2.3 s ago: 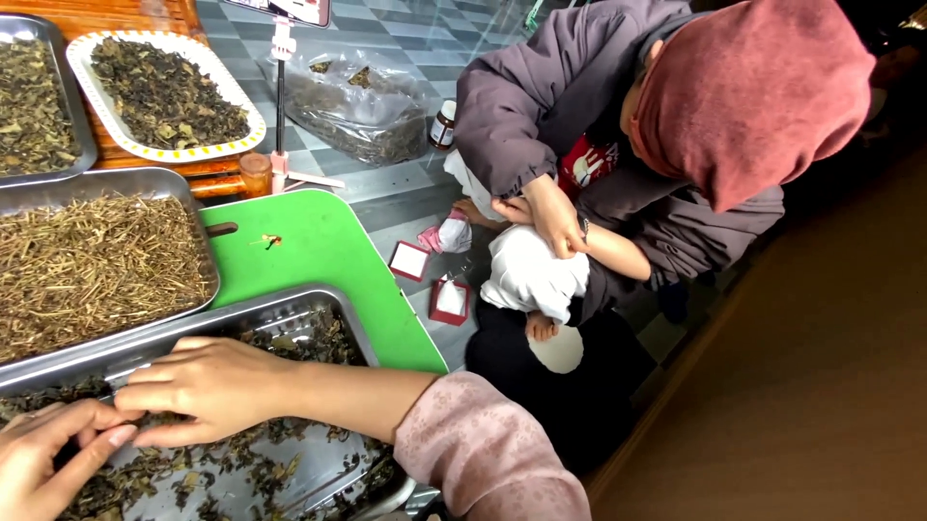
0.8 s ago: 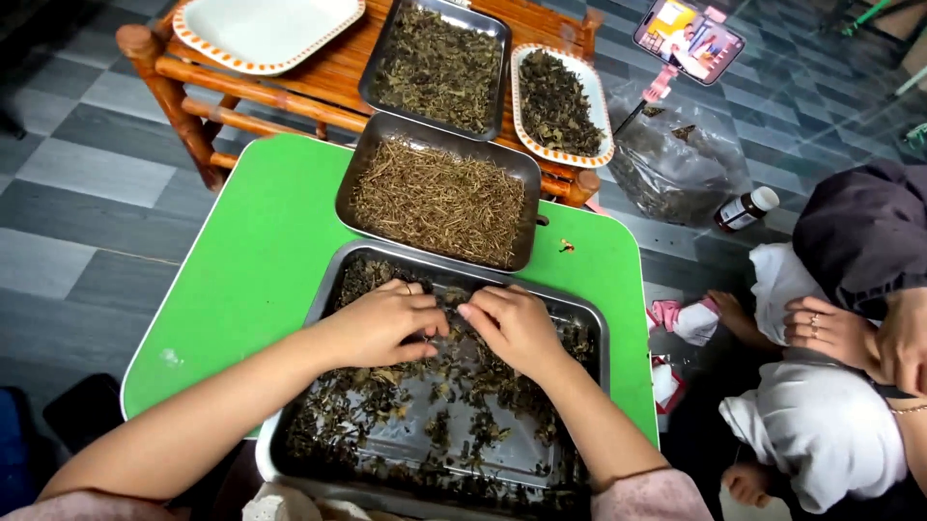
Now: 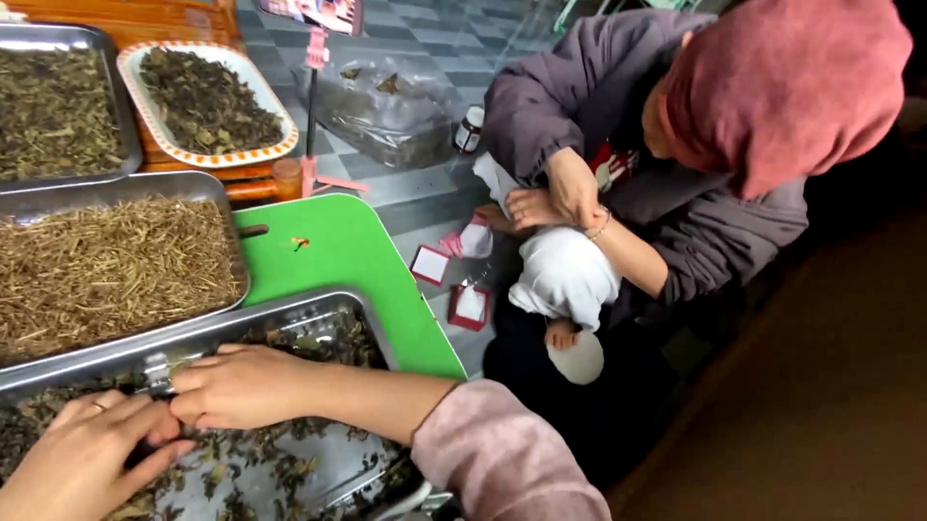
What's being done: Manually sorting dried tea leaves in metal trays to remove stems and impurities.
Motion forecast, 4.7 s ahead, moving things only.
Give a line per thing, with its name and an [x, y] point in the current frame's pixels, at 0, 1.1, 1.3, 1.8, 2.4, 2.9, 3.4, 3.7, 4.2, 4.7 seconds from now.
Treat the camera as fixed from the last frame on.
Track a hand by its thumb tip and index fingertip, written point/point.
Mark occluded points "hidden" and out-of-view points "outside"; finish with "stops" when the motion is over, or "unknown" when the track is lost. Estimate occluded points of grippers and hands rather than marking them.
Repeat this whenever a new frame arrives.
left hand: [183, 453]/[165, 437] [161, 445]/[160, 431] [177, 440]/[172, 411] [156, 438]/[155, 423] [160, 440]/[141, 447] [144, 426]/[139, 426] [109, 413]/[116, 408] [135, 440]/[126, 435] [108, 431]/[97, 431] [124, 441]/[112, 438]
right hand: [198, 426]/[193, 417] [178, 420]/[181, 408] [190, 403]/[192, 394] [189, 403]/[194, 400] [171, 436]/[175, 433] [189, 430]/[200, 423] [141, 268]/[137, 263] [169, 287]/[157, 284] outside [158, 425]/[163, 422]

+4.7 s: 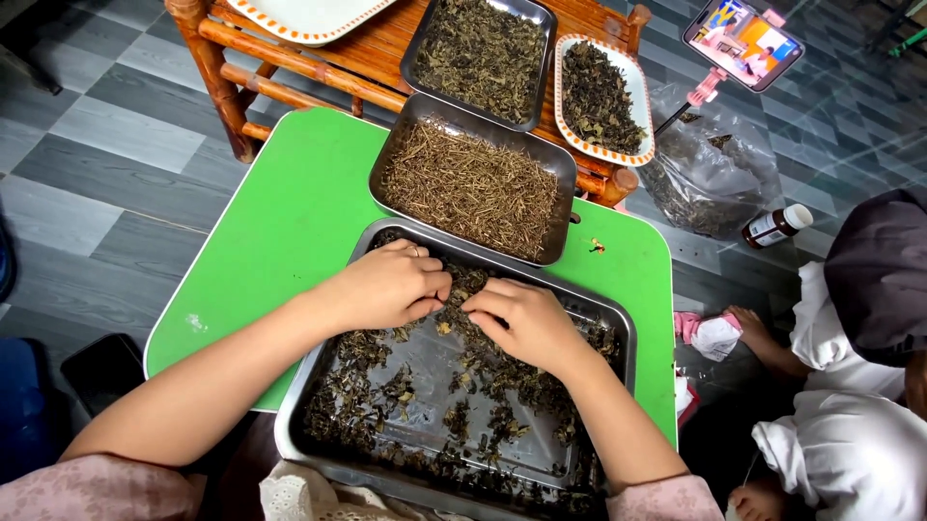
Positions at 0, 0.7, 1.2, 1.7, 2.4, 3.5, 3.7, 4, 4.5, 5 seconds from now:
left hand: [438, 307]/[433, 300] [417, 336]/[409, 327] [402, 336]/[401, 332] [416, 330]/[413, 323] [429, 307]/[431, 291] [446, 272]/[454, 260] [435, 262]/[436, 262] [401, 251]/[406, 246] [437, 292]/[442, 297] [428, 320]/[437, 308]
right hand: [470, 315]/[470, 315] [451, 329]/[453, 330] [450, 329]/[445, 320] [450, 326]/[452, 322] [459, 313]/[460, 307] [526, 267]/[521, 264] [525, 261]/[536, 231] [493, 283]/[487, 255] [468, 318]/[481, 318] [486, 319]/[481, 318]

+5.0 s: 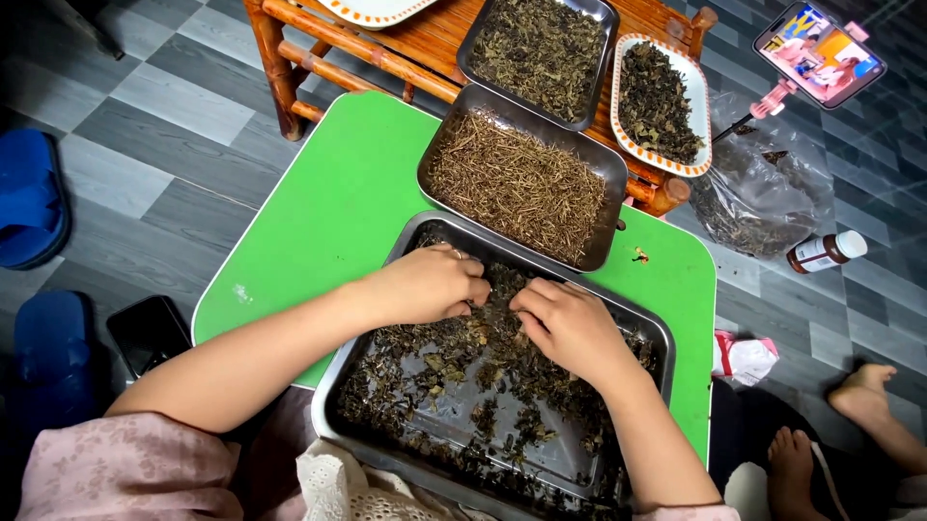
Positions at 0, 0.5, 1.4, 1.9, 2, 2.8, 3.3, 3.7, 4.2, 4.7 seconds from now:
left hand: [467, 313]/[476, 301] [482, 282]/[496, 275] [452, 347]/[450, 351] [445, 329]/[440, 326] [429, 349]/[427, 329] [448, 309]/[448, 291] [452, 305]/[446, 297] [465, 316]/[454, 313] [487, 300]/[490, 295] [494, 308]/[510, 284]
right hand: [525, 317]/[520, 316] [522, 318]/[500, 320] [493, 356]/[463, 362] [497, 332]/[485, 345] [498, 331]/[487, 344] [496, 331]/[487, 337] [498, 329]/[487, 333] [499, 328]/[489, 332] [516, 307]/[505, 306] [502, 312]/[500, 307]

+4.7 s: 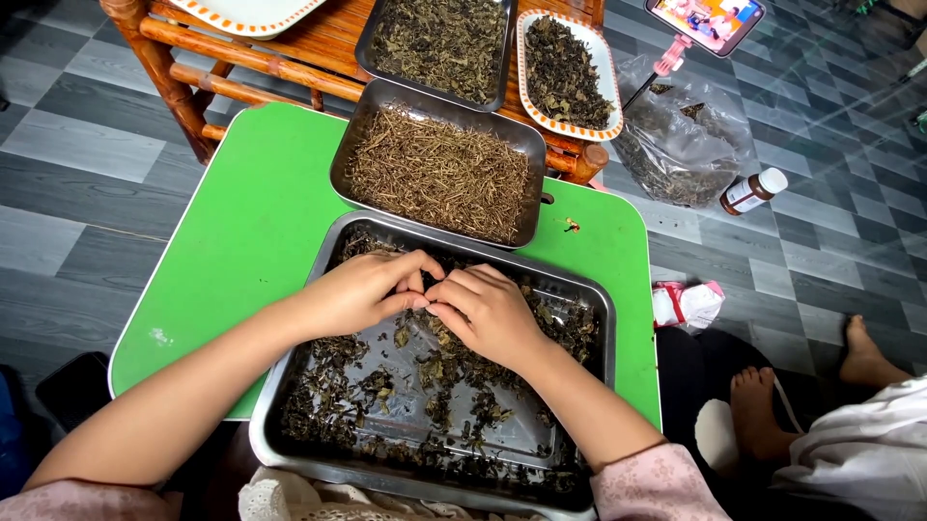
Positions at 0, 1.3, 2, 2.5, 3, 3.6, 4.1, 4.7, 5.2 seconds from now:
thin dried tea stem: [426, 300] [432, 298] [502, 185] hidden hidden hidden hidden hidden hidden
left hand: [424, 301]/[437, 275] [424, 300]/[411, 302] [417, 287]/[410, 283] [403, 279]/[400, 278] [407, 329]/[401, 301] [406, 311]/[409, 301] [410, 321]/[400, 316] [416, 310]/[412, 299] [416, 304]/[409, 295]
right hand: [433, 304]/[430, 300] [439, 294]/[451, 307] [504, 188]/[506, 190] [441, 286]/[445, 290] [451, 326]/[452, 323] [445, 317]/[441, 325] [435, 308]/[435, 305] [429, 305]/[439, 300] [437, 293]/[440, 289]

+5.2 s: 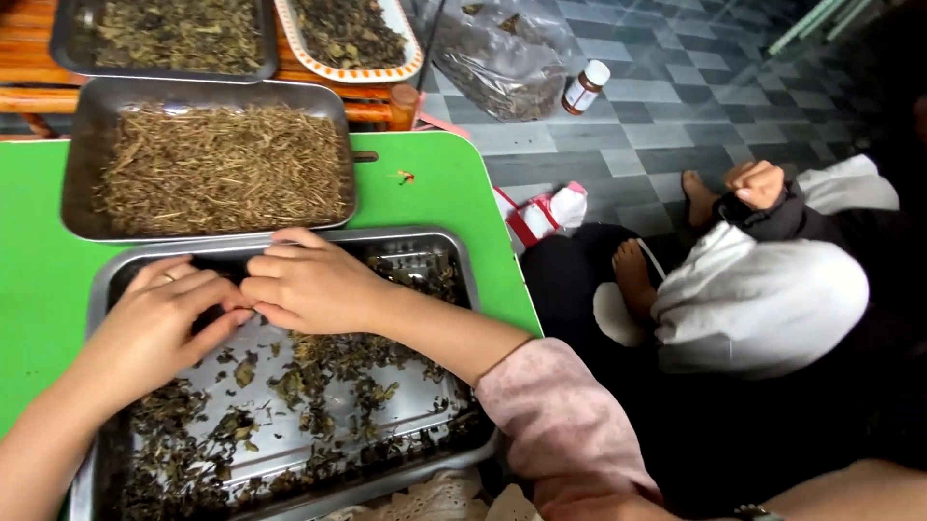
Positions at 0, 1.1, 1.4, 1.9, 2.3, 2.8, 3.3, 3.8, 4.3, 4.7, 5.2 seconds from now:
thin dried tea stem: [252, 308] [241, 302] [245, 302] [240, 302] [235, 303] [235, 285] hidden hidden hidden hidden hidden
left hand: [245, 322]/[234, 315] [230, 310]/[225, 300] [232, 310]/[227, 303] [236, 312]/[220, 308] [224, 312]/[218, 312] [229, 305]/[211, 307] [197, 294]/[203, 281] [233, 323]/[213, 293] [208, 299]/[206, 301] [214, 300]/[224, 296] [202, 300]/[210, 298]
right hand: [253, 303]/[258, 297] [251, 301]/[252, 296] [249, 297]/[254, 295] [248, 294]/[252, 293] [247, 296]/[253, 293] [248, 290]/[253, 282] [300, 211]/[291, 145] [289, 313]/[273, 316] [252, 319]/[241, 309] [242, 305]/[239, 298] [241, 296]/[242, 300]

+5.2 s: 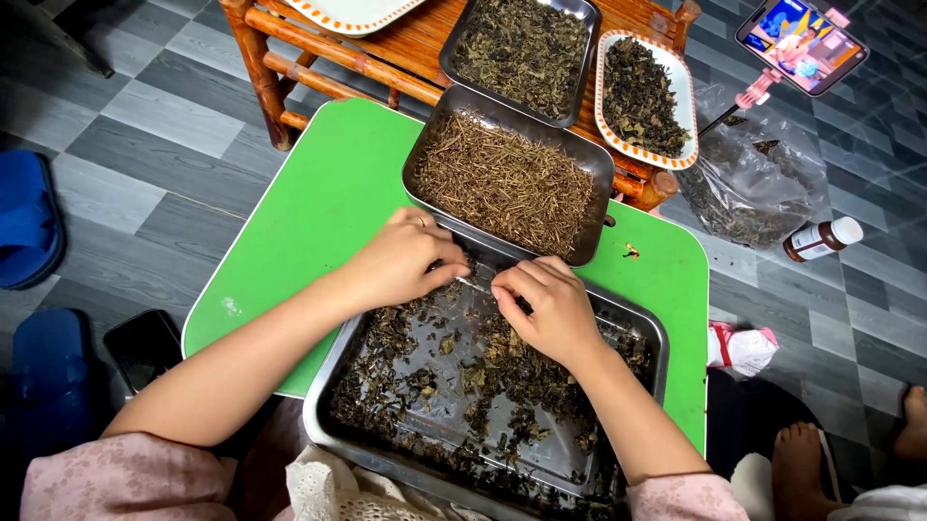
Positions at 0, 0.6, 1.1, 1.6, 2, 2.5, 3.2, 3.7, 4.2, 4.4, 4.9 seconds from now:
left hand: [466, 272]/[466, 273] [451, 307]/[445, 293] [477, 292]/[465, 295] [437, 311]/[436, 292] [450, 304]/[445, 295] [457, 303]/[456, 297] [457, 309]/[458, 300] [461, 293]/[457, 286] [463, 313]/[458, 305] [464, 312]/[458, 301] [475, 278]/[475, 268]
right hand: [498, 286]/[495, 289] [493, 291]/[491, 293] [486, 300]/[485, 295] [485, 299]/[486, 302] [473, 307]/[476, 306] [476, 304]/[474, 296] [496, 301]/[488, 312] [477, 310]/[474, 313] [490, 302]/[487, 301] [487, 306]/[484, 303] [487, 313]/[485, 310]

